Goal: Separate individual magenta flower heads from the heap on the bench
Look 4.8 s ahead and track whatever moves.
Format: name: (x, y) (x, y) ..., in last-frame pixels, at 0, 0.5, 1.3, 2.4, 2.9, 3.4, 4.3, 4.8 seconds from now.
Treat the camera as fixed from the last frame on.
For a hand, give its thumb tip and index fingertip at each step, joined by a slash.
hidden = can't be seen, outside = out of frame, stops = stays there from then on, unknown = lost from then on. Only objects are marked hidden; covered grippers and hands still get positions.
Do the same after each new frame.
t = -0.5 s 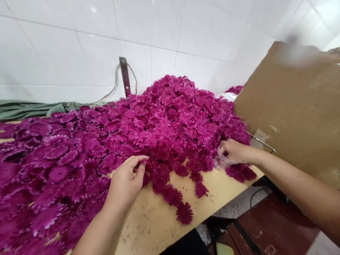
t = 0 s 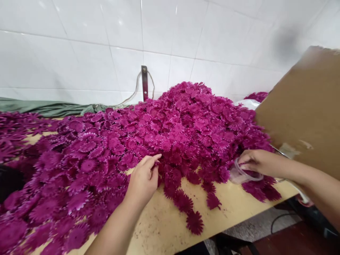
magenta flower head: (157, 163) (160, 163) (168, 164) (158, 165) (154, 161) (154, 165) (159, 166) (158, 172)
left hand: (155, 166)/(162, 158) (158, 168)/(165, 158) (165, 165)/(167, 167) (159, 157)/(154, 170) (162, 159)/(157, 161) (157, 161)/(153, 172) (158, 166)/(160, 174) (156, 167)/(157, 176)
right hand: (233, 159)/(239, 164) (206, 150)/(206, 158) (172, 158)/(173, 165) (160, 165)/(158, 162) (161, 152)/(159, 158) (170, 135)/(163, 131) (161, 156)/(159, 165) (159, 169)/(158, 169)

